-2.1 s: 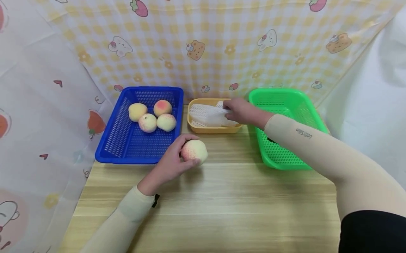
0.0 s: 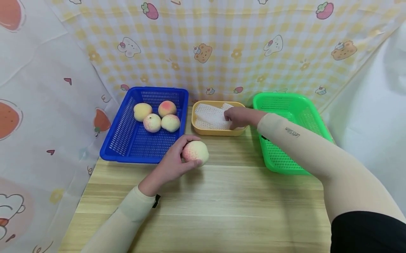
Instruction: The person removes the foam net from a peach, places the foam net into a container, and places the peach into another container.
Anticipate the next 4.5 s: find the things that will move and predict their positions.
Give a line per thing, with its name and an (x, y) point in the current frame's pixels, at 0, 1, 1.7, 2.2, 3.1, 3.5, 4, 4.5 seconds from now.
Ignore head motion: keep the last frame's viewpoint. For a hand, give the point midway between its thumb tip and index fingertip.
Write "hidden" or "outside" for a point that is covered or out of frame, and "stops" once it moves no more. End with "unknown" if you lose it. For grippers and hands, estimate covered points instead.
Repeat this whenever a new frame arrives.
pale yellow and pink peach: (195, 153) (198, 153) (199, 153) (199, 153) (164, 127) (151, 120) (148, 121) (158, 130)
white foam net sleeve: (216, 119) (223, 122) stops
left hand: (198, 151) (201, 151) (201, 151) (201, 151) (167, 125) (154, 117) (151, 120) (161, 129)
right hand: (227, 125) (234, 132) (231, 152) (230, 155) (230, 162) (230, 164) stops

